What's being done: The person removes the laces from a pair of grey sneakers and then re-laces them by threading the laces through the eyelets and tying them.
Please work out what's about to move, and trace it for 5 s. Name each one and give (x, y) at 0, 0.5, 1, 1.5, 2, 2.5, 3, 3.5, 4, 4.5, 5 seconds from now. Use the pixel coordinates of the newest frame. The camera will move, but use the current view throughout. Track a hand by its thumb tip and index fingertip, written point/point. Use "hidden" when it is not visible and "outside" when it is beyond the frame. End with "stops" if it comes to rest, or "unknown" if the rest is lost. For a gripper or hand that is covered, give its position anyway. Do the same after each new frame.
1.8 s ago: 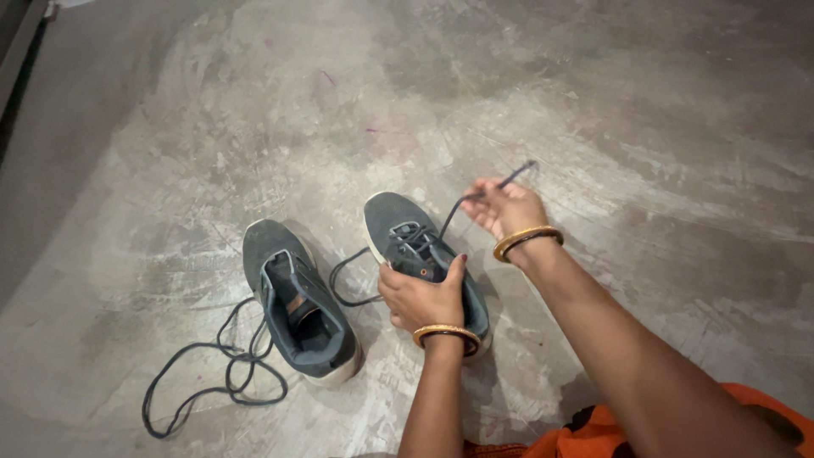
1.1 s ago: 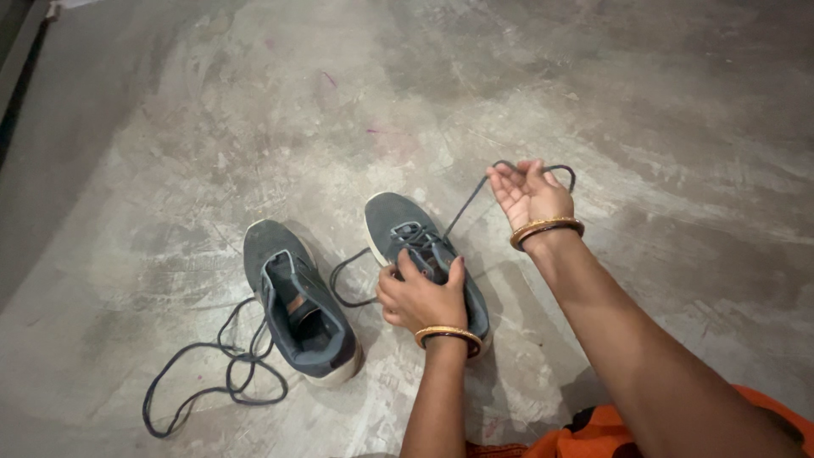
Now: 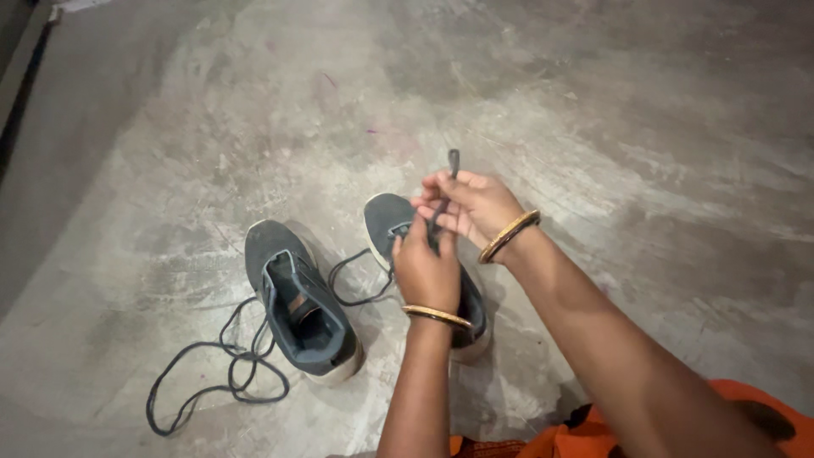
dark grey shoelace, threaded in sneaker: (432, 229) (433, 238) (424, 237) (418, 244) (427, 244) (427, 244) (427, 245) (427, 246) (429, 242) (431, 241) (439, 243)
left hand: (448, 231)/(423, 214) (421, 242)/(400, 216) (417, 223)/(414, 213) (376, 223)/(381, 218) (445, 256)/(445, 252) (439, 244)/(438, 246) (438, 248)/(437, 250) (438, 246)/(438, 249) (445, 240)/(444, 246) (443, 242)/(441, 247) (456, 248)/(435, 239)
right hand: (452, 173)/(437, 181) (444, 214)/(441, 207) (422, 230)/(420, 241) (442, 256)/(447, 245) (461, 244)/(451, 243) (460, 246)/(452, 246) (461, 250)/(452, 248) (455, 241)/(451, 246) (464, 234)/(459, 240) (451, 234)/(445, 233) (469, 218)/(467, 206)

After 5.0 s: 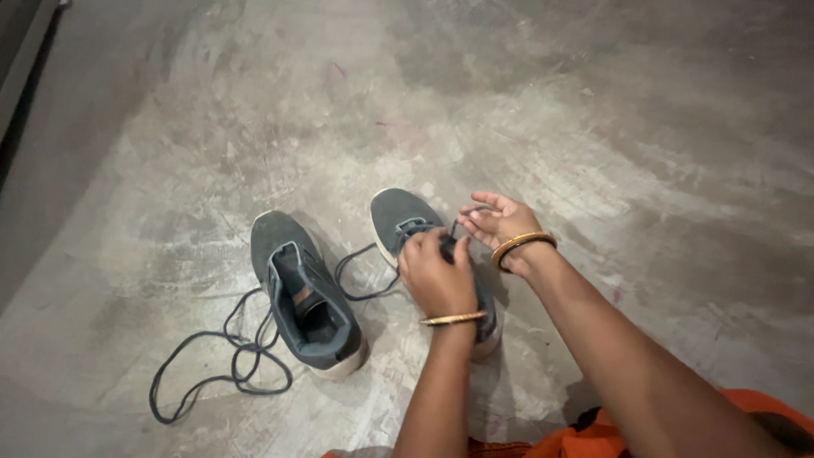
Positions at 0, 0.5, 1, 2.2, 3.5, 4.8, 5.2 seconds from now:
dark grey shoelace, threaded in sneaker: (446, 235) (454, 235) (454, 234) (456, 233) (438, 235) (428, 225) (423, 231)
left hand: (464, 241)/(443, 232) (462, 248)/(406, 230) (459, 252)/(420, 233) (455, 255)/(416, 238) (447, 298)/(395, 257) (440, 261)/(417, 250) (362, 234)/(368, 213)
right hand: (478, 210)/(476, 199) (506, 179)/(503, 176) (515, 181)/(510, 168) (575, 163)/(571, 162) (513, 187)/(511, 179) (454, 193)/(449, 189) (448, 215)/(431, 211)

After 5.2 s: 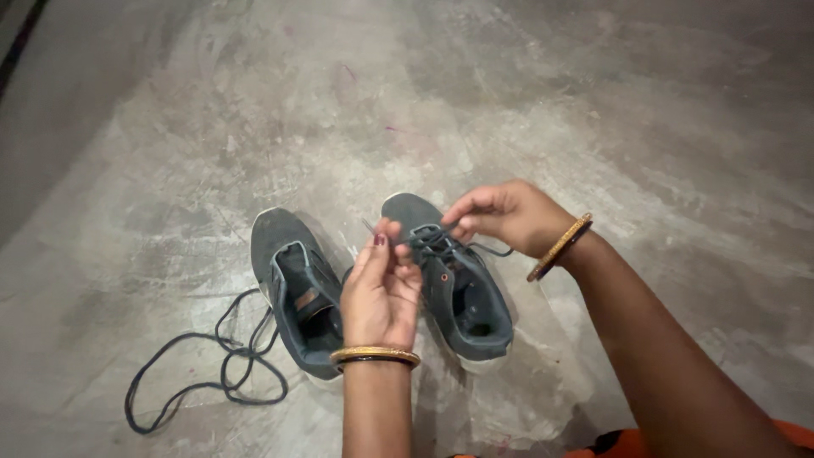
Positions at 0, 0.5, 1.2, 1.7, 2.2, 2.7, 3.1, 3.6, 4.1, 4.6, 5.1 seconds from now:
left hand: (377, 240)/(382, 219) (420, 235)/(422, 223) (412, 247)/(407, 244) (420, 282)/(400, 261) (403, 253)/(411, 240) (391, 238)/(393, 219) (381, 236)/(388, 212) (379, 227)/(388, 193) (431, 265)/(433, 299) (450, 269)/(441, 257) (424, 236)/(420, 225)
right hand: (467, 224)/(448, 219) (442, 239)/(416, 214) (475, 189)/(465, 184) (502, 197)/(495, 190) (487, 253)/(483, 249) (473, 275)/(477, 250) (488, 259)/(477, 247) (488, 259)/(485, 254) (465, 254)/(462, 227) (442, 261)/(432, 254) (471, 246)/(479, 230)

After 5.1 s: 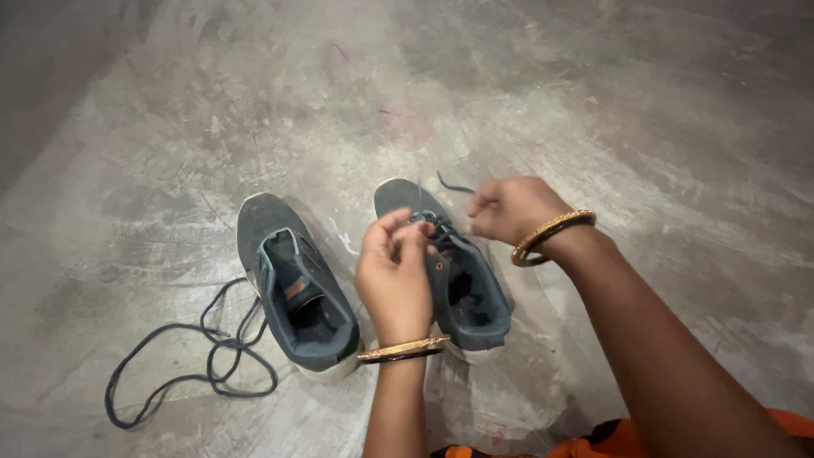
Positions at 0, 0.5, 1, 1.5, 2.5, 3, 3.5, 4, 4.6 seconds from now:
dark grey shoelace, threaded in sneaker: (434, 232) (441, 234) (442, 233) (444, 233) (440, 231) (445, 232) (453, 237) (447, 236) (455, 234)
left hand: (420, 226)/(416, 214) (460, 260)/(457, 253) stops
right hand: (467, 237)/(474, 221) (480, 253)/(487, 247) (484, 246)/(482, 242) (483, 247)/(482, 244) (485, 247)/(482, 244) (483, 222)/(483, 226) (503, 201)/(500, 189) (487, 266)/(475, 244) (494, 245)/(480, 221)

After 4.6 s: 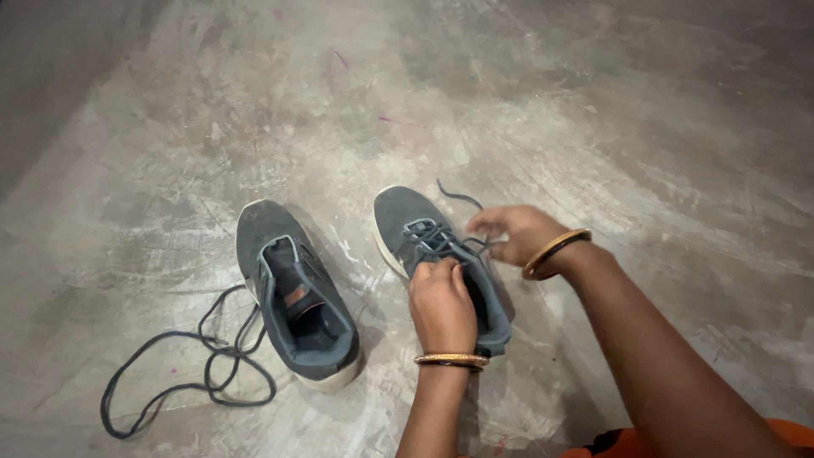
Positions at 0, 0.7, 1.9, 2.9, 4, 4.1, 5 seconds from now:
left hand: (457, 267)/(456, 262) (472, 283)/(455, 260) (448, 283)/(417, 267) (423, 238)/(427, 228) (436, 276)/(426, 274) (431, 274)/(428, 273) (428, 270)/(428, 273)
right hand: (490, 254)/(476, 230) (493, 262)/(483, 240) (497, 258)/(496, 249) (467, 236)/(456, 242) (454, 267)/(449, 267) stops

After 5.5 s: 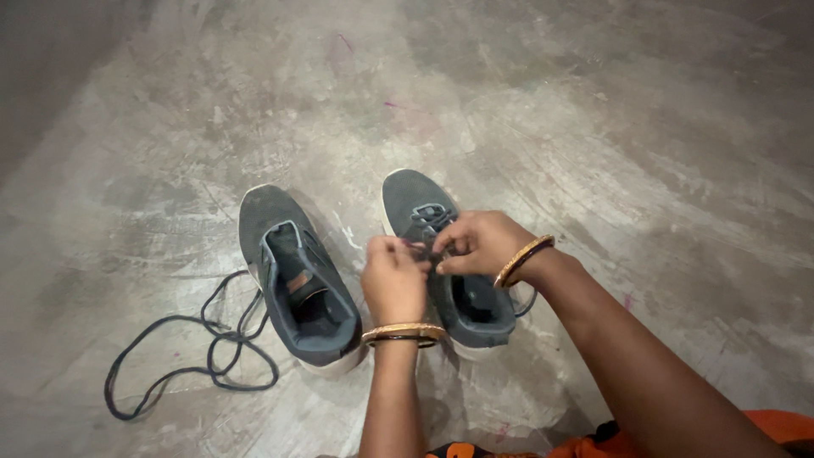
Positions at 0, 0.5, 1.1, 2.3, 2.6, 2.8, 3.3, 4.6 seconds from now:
grey sneaker, partly laced: (448, 260) (447, 256) (449, 258) (449, 258) (447, 261) (446, 260) (457, 231) (519, 241)
dark grey shoelace, threaded in sneaker: (436, 237) (437, 234) (431, 236) (438, 235) (436, 237) (435, 234) (449, 218) (527, 211)
left hand: (399, 241)/(401, 245) (430, 247)/(423, 247) (412, 242)/(413, 250) (428, 252)/(417, 254) (419, 258)/(410, 264) (449, 263)/(414, 261) (449, 280)/(422, 238) (515, 288)/(491, 229)
right hand: (441, 273)/(434, 250) (444, 266)/(441, 249) (444, 272)/(441, 252) (479, 275)/(484, 238) (477, 279)/(493, 255) (472, 283)/(480, 239) (502, 285)/(485, 199) (544, 162)/(536, 144)

